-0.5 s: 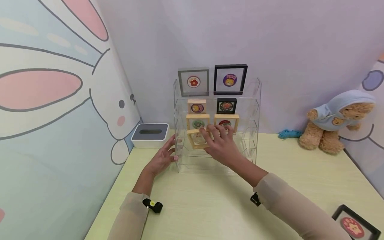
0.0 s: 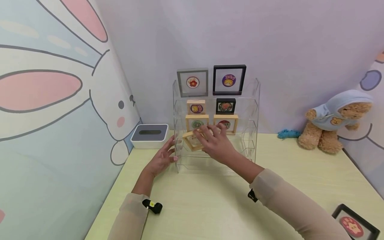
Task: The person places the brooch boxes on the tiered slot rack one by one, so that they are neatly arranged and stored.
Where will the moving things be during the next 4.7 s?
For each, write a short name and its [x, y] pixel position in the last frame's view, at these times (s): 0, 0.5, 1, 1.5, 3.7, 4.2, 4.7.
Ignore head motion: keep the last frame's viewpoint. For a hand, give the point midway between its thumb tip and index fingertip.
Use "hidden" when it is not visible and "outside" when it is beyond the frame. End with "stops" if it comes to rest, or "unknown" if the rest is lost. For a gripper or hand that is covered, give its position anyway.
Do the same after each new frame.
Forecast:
black brooch box with red brooch: [352, 227] [352, 227] [352, 227] [352, 227] hidden hidden [338, 208]
right hand: [198, 142] [198, 141] [198, 143] [215, 145] unknown

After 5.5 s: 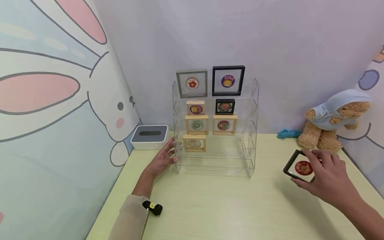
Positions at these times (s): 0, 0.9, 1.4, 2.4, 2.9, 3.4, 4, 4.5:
black brooch box with red brooch: [303, 168] [260, 149] [238, 143] [223, 139] [221, 139] [220, 140] [220, 142] hidden
right hand: [304, 169] [258, 150] [234, 145] [219, 144] stops

